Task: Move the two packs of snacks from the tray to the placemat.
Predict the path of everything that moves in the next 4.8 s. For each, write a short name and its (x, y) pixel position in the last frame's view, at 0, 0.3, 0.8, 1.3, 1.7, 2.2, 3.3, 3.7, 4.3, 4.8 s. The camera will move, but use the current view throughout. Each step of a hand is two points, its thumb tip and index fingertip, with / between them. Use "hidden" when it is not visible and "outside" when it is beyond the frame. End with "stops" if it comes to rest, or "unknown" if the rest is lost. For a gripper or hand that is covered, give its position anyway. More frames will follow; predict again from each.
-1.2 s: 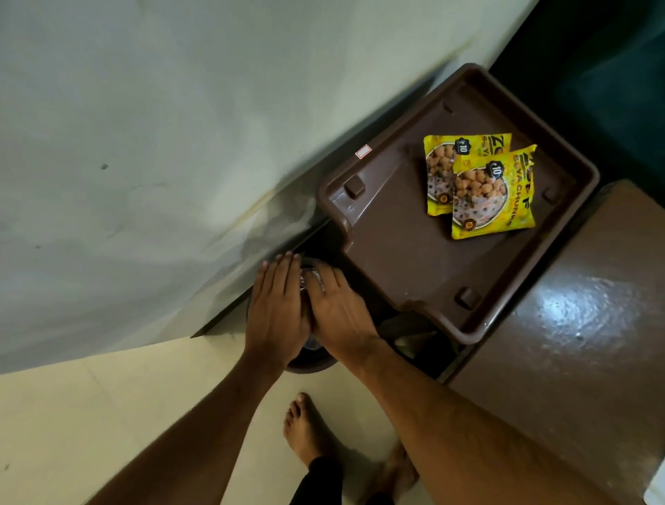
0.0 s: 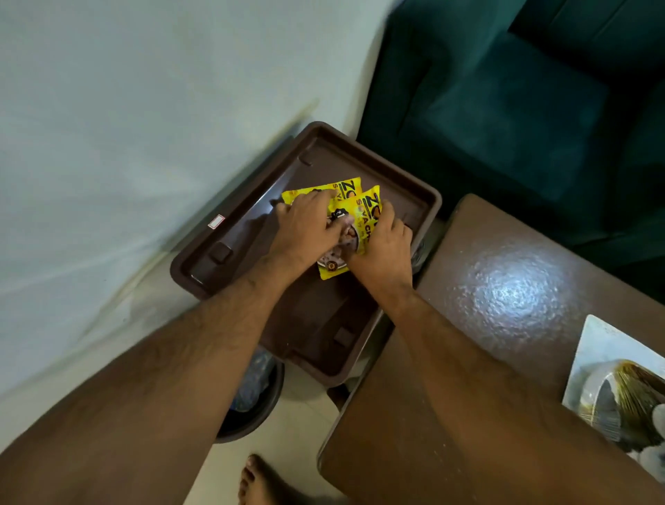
yellow Zoff soya chunks packet: (353, 231) (350, 208) (348, 216) (379, 225) (397, 240) (396, 261) (480, 300) (650, 372) outside outside
yellow Zoff soya chunks packet: (324, 203) (315, 201) (299, 197) (323, 223) (331, 227) (317, 255) (387, 271) (562, 340) outside outside
left hand: (348, 217)/(332, 194) (347, 207)/(331, 206) (348, 219)/(339, 204) (329, 181)/(328, 196) (339, 233)/(315, 199) (331, 254)/(313, 243) (400, 258)/(390, 250) (589, 315)/(551, 302) outside outside
right hand: (341, 249)/(385, 204) (349, 231)/(416, 207) (352, 220)/(357, 215) (395, 215)/(384, 222) (416, 232)/(408, 231) (392, 253)/(403, 246) (497, 286)/(494, 286) outside/(661, 352) outside outside

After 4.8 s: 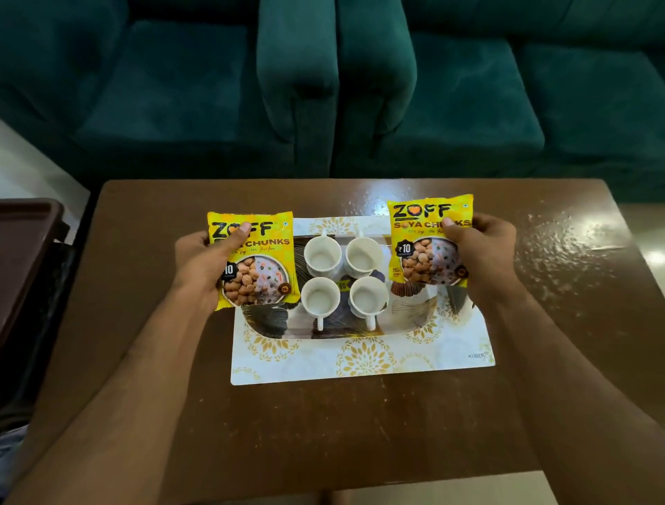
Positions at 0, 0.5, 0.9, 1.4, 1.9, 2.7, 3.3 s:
yellow Zoff soya chunks packet: (430, 241) (415, 266) (409, 277) stops
yellow Zoff soya chunks packet: (253, 259) (265, 281) (269, 282) stops
left hand: (255, 228)/(247, 237) (251, 240)/(255, 260) (259, 251)/(252, 266) (266, 261)/(242, 253) (256, 277)/(230, 269) (251, 287)/(236, 280) (310, 263)/(297, 241)
right hand: (441, 223)/(440, 225) (425, 246)/(425, 248) (420, 261)/(439, 248) (408, 270)/(418, 251) (338, 244)/(336, 226) (265, 291)/(258, 256) (407, 273)/(411, 241)

